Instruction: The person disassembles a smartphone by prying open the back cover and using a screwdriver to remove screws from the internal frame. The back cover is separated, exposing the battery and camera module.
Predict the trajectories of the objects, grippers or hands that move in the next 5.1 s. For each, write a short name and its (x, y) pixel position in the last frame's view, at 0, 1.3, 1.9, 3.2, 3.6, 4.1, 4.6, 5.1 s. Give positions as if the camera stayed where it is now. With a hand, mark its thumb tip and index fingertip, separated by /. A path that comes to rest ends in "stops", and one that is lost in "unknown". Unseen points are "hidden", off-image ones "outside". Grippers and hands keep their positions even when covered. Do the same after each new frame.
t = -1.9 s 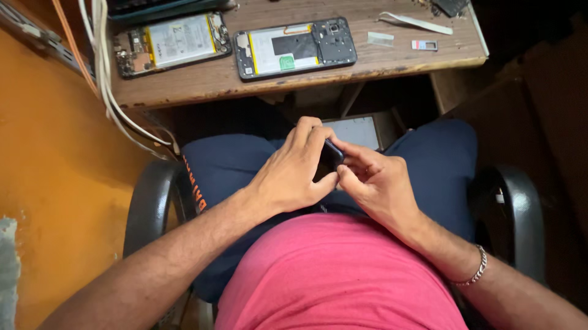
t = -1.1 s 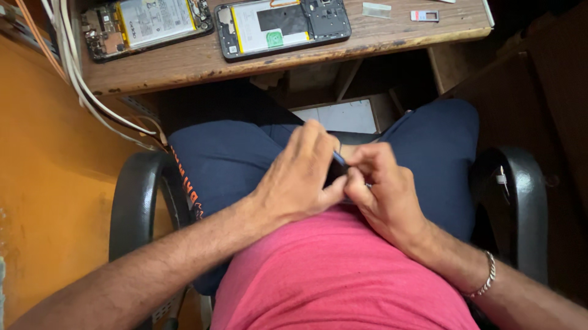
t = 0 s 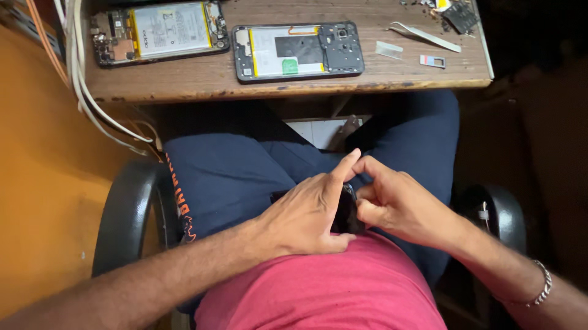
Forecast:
blue smartphone with cracked black screen: (322, 209) (341, 223) (349, 242) (362, 244) (369, 251) (350, 230) (395, 221) (390, 217)
left hand: (347, 239)/(351, 148) (351, 178)/(318, 179) (371, 192)/(346, 190) (377, 193)/(350, 192) (386, 196)/(357, 197) (353, 181)/(349, 154) (368, 312)/(382, 224) (360, 296)/(359, 227)
right hand: (361, 206)/(348, 182) (388, 284)/(401, 254) (377, 272)/(380, 222) (386, 262)/(372, 189) (386, 210)/(382, 139) (362, 274)/(368, 195) (377, 257)/(362, 198) (367, 267)/(367, 196)

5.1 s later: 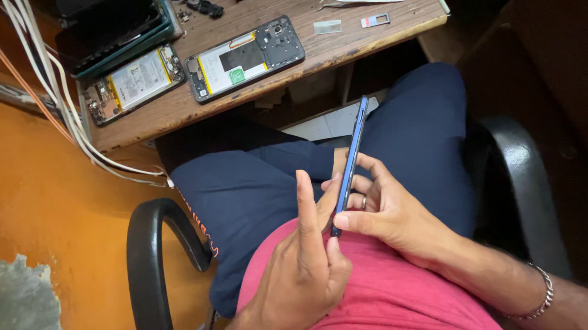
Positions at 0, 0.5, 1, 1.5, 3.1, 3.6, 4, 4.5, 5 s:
blue smartphone with cracked black screen: (350, 166) (352, 168) (353, 172) (352, 176) hidden hidden hidden (308, 212) (305, 231)
left hand: (336, 244)/(298, 177) (336, 246)/(302, 188) (330, 246)/(301, 190) (324, 247)/(295, 188) unknown
right hand: (341, 218)/(344, 158) (337, 219)/(345, 160) (338, 226)/(346, 162) (343, 232)/(349, 166) unknown

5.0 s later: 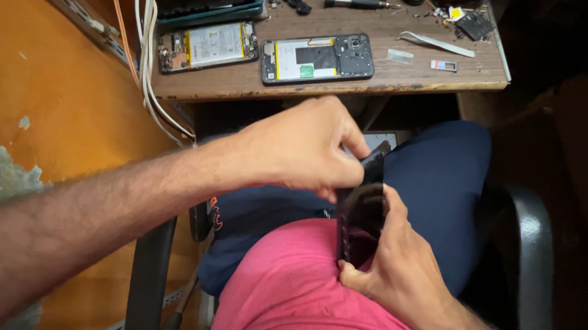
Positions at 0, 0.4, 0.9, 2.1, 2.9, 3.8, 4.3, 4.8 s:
blue smartphone with cracked black screen: (360, 213) (362, 200) (358, 200) (351, 196) (365, 224) (358, 228) (356, 233) (358, 249)
left hand: (346, 169)/(362, 173) (364, 240)/(371, 124) (358, 223)/(360, 129) (368, 228)/(319, 139) (366, 260)/(356, 153) (339, 261)/(384, 163) (327, 261)/(386, 181) (321, 269)/(400, 207)
right hand: (338, 265)/(383, 183) (347, 268)/(367, 174) (349, 261)/(372, 173) (370, 269)/(353, 194) (414, 208)/(397, 163) (419, 233)/(407, 203) (416, 252)/(406, 220) (403, 259)/(388, 239)

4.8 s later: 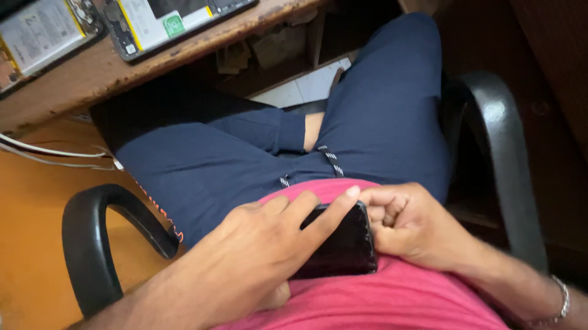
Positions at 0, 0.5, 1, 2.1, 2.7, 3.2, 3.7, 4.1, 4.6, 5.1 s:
blue smartphone with cracked black screen: (308, 243) (303, 239) (287, 233) hidden outside outside (191, 4) (189, 2) outside outside
opened phone with green battery sticker: (179, 14) (179, 14) (179, 14) outside outside stops
small thin metal blade: outside outside outside outside outside outside (298, 14) (289, 6) outside outside
left hand: (269, 283)/(336, 185) (312, 262)/(350, 209) (298, 241)/(313, 201) (223, 96)/(207, 106) (167, 9)/outside (195, 17)/outside (202, 28)/outside (201, 25)/outside (198, 14)/outside (197, 18)/outside
right hand: (362, 232)/(342, 215) (389, 215)/(351, 208) (360, 199)/(331, 203) (121, 15)/outside outside (312, 19)/outside (309, 28)/(304, 9) outside (290, 15)/outside outside

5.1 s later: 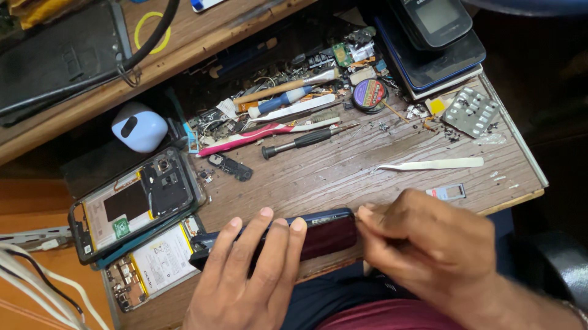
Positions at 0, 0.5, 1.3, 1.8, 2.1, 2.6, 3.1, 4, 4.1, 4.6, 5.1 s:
small thin metal blade: (364, 210) (362, 211) (349, 220) (353, 228) (350, 217) (355, 221) (348, 229) (349, 223) stops
left hand: (285, 258)/(296, 221) (284, 254)/(294, 221) (278, 259)/(287, 225) (279, 258)/(286, 228) (280, 259)/(284, 226) (280, 260)/(282, 224) (260, 253)/(276, 229) (278, 251)/(283, 222) (277, 250)/(284, 222) (280, 257)/(288, 222) (278, 256)/(285, 221)
right hand: (359, 220)/(372, 219) (365, 219)/(366, 213) (359, 235)/(359, 230) (346, 238)/(369, 240) (352, 229)/(357, 234) (357, 237)/(360, 238) (354, 242)/(358, 239) (354, 236)/(365, 229) (353, 234)/(365, 230) (354, 235)/(361, 237) (349, 236)/(367, 243)

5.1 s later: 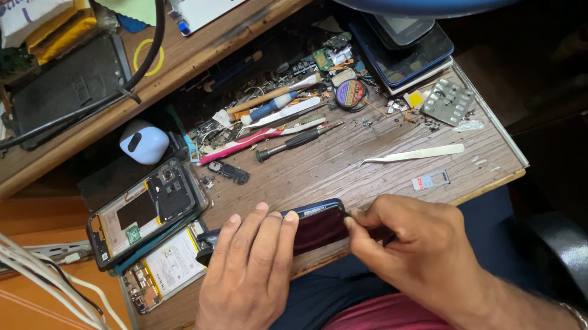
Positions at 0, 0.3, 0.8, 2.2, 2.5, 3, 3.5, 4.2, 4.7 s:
blue smartphone with cracked black screen: (273, 235) (273, 234) (275, 234) (276, 235) (277, 240) (283, 229) (261, 227) (261, 235) (258, 234)
small thin metal blade: (349, 213) (352, 209) (349, 210) (346, 211) (367, 198) (361, 216) (326, 202) (328, 207) (321, 210)
left hand: (283, 247)/(288, 212) (282, 246)/(288, 213) (279, 245)/(287, 214) (280, 251)/(284, 216) (277, 251)/(283, 221) (282, 264)/(244, 207) (288, 258)/(215, 209) (288, 256)/(204, 228) (288, 256)/(206, 226)
right hand: (351, 224)/(370, 230) (354, 222)/(367, 229) (346, 221)/(358, 226) (352, 225)/(360, 225) (371, 213)/(376, 210) (367, 226)/(361, 215) (333, 215)/(325, 199) (332, 218)/(327, 199) (328, 222)/(322, 208)

